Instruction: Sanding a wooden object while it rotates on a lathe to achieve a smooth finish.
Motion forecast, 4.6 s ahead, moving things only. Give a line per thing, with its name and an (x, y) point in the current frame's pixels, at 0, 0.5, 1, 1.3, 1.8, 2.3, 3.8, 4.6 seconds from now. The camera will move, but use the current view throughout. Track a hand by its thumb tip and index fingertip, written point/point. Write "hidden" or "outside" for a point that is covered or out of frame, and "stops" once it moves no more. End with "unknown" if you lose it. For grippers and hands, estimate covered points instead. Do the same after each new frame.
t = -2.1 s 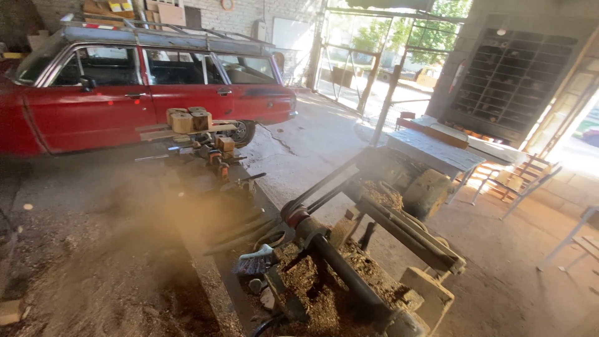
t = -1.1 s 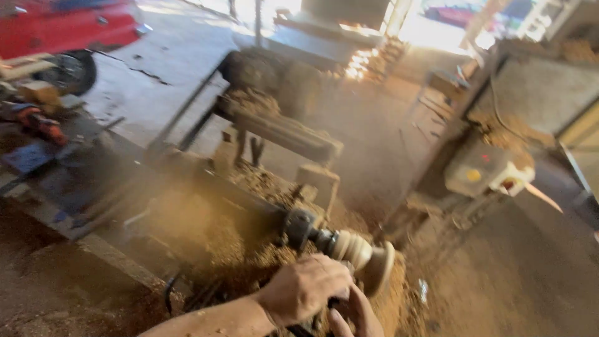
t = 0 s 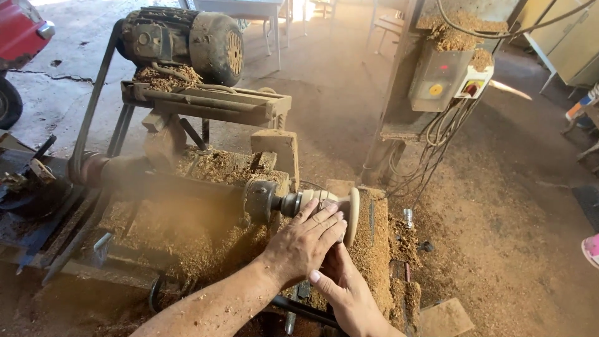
folded brown sandpaper: (329, 212) (326, 209) (324, 208) (328, 208) (329, 207) (326, 204) (311, 250) (290, 265)
left hand: (331, 241)/(344, 222) (329, 234)/(342, 222) (328, 233)/(339, 220) (331, 236)/(343, 221) (332, 232)/(345, 219) (331, 232)/(345, 219) (310, 296)/(318, 257) (265, 270)/(274, 294)
right hand: (311, 270)/(326, 227) (307, 271)/(325, 225) (300, 271)/(316, 225) (304, 271)/(324, 223) (304, 268)/(324, 223) (300, 265)/(313, 223) (315, 281)/(310, 241) (299, 280)/(289, 262)

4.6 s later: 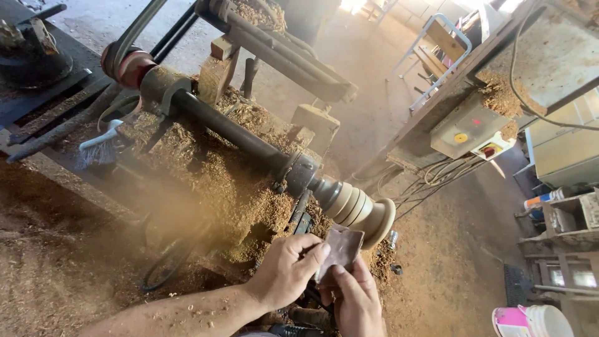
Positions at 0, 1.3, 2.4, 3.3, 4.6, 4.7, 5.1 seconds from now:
folded brown sandpaper: (340, 251) (358, 200) (362, 199) hidden (376, 199) (378, 202) (379, 206)
left hand: (327, 248)/(322, 273) (329, 247)/(341, 248) (337, 254)/(347, 257) (338, 256)/(345, 263) (337, 264)/(350, 250) stops
right hand: (338, 266)/(328, 246) (363, 210)/(355, 195) (358, 216)/(356, 196) (341, 193)/(335, 187) (373, 196)/(368, 195) (378, 206)/(372, 199) (386, 215)/(375, 206)

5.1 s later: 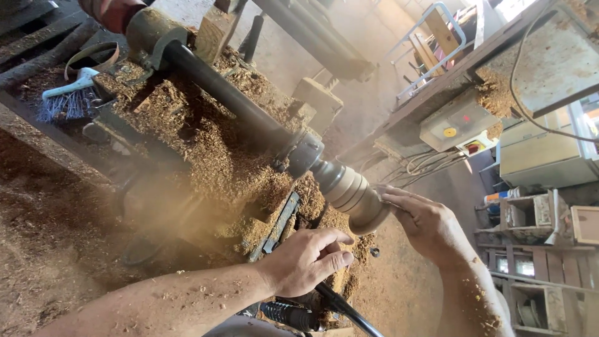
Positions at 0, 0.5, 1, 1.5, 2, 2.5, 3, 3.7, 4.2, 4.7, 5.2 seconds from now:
folded brown sandpaper: (385, 198) (398, 199) (406, 229) (390, 235) (387, 246) (395, 239) (397, 219) (388, 210) (397, 220) (389, 243) (388, 261)
left hand: (349, 258)/(353, 242) (361, 261)/(360, 249) (365, 269)/(363, 252) (369, 273)/(367, 257) (368, 283)/(368, 262) (365, 287)/(365, 266) (361, 285)/(362, 265) (359, 278)/(356, 253) (362, 276)/(360, 256) (364, 282)/(364, 264) (385, 266)/(371, 236)
right hand: (391, 208)/(380, 197) (401, 207)/(395, 192) (405, 228)/(389, 216) (390, 234)/(376, 225) (391, 250)/(380, 234) (397, 242)/(380, 223) (396, 228)/(400, 209) (375, 230)/(384, 211) (392, 235)/(392, 215) (394, 245)/(382, 228) (403, 266)/(385, 258)

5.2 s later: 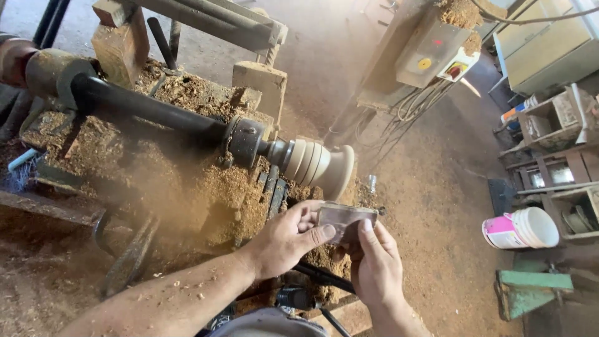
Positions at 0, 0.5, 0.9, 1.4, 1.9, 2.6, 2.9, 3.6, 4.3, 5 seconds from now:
folded brown sandpaper: (345, 224) (324, 215) (321, 208) (325, 209) (325, 204) (329, 209) (331, 212) (340, 221) (332, 211) (328, 211)
left hand: (330, 231)/(328, 204) (327, 222)/(320, 235) (333, 212)/(331, 211) (338, 213)/(330, 228) (329, 208)/(326, 218) (330, 211)/(327, 223) (330, 211)/(325, 222) (339, 215)/(342, 214) (337, 217)/(341, 217) (332, 204)/(336, 207)
right hand: (364, 224)/(345, 221) (330, 231)/(343, 201) (328, 220)/(318, 232) (330, 218)/(322, 234) (331, 216)/(322, 228) (330, 212)/(322, 226) (334, 213)/(325, 226) (349, 210)/(339, 222) (340, 212)/(329, 222) (334, 209)/(332, 230)

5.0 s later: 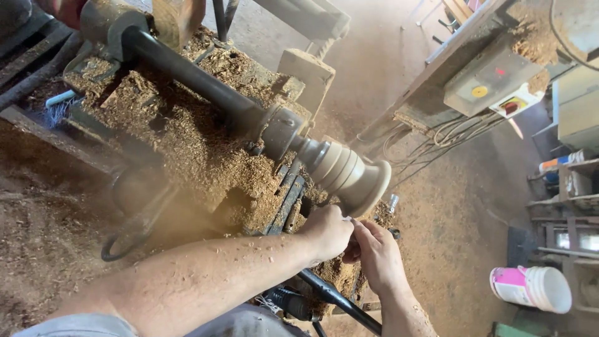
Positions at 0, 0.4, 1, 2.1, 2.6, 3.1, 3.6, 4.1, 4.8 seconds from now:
folded brown sandpaper: (347, 221) (351, 223) (346, 221) (340, 208) (350, 194) (367, 175) (370, 175) (347, 207) (361, 167)
left hand: (354, 215)/(356, 218) (358, 213)/(360, 218) (347, 222)/(346, 230) (333, 214)/(326, 213) (346, 201)/(352, 159) (363, 191)/(368, 185) (370, 182)/(375, 184) (344, 204)/(353, 165) (349, 188)/(354, 158)
right hand: (355, 220)/(347, 242) (356, 221)/(349, 243) (343, 229)/(326, 227) (342, 236)/(330, 245) (334, 240)/(325, 249) (328, 243)/(326, 257) (333, 242)/(332, 253) (338, 244)/(357, 216) (356, 184)/(349, 183)

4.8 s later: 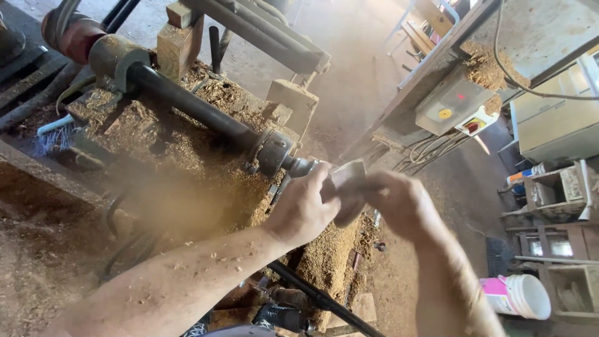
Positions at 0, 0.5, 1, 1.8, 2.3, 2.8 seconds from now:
left hand: (337, 200)/(340, 173) (342, 209)/(355, 203) (333, 207)/(340, 202) (318, 204)/(340, 201) (308, 203)/(338, 198) (305, 210)/(333, 205)
right hand: (343, 195)/(337, 195) (342, 183)/(340, 187) (342, 191)/(336, 184) (351, 185)/(347, 182) stops

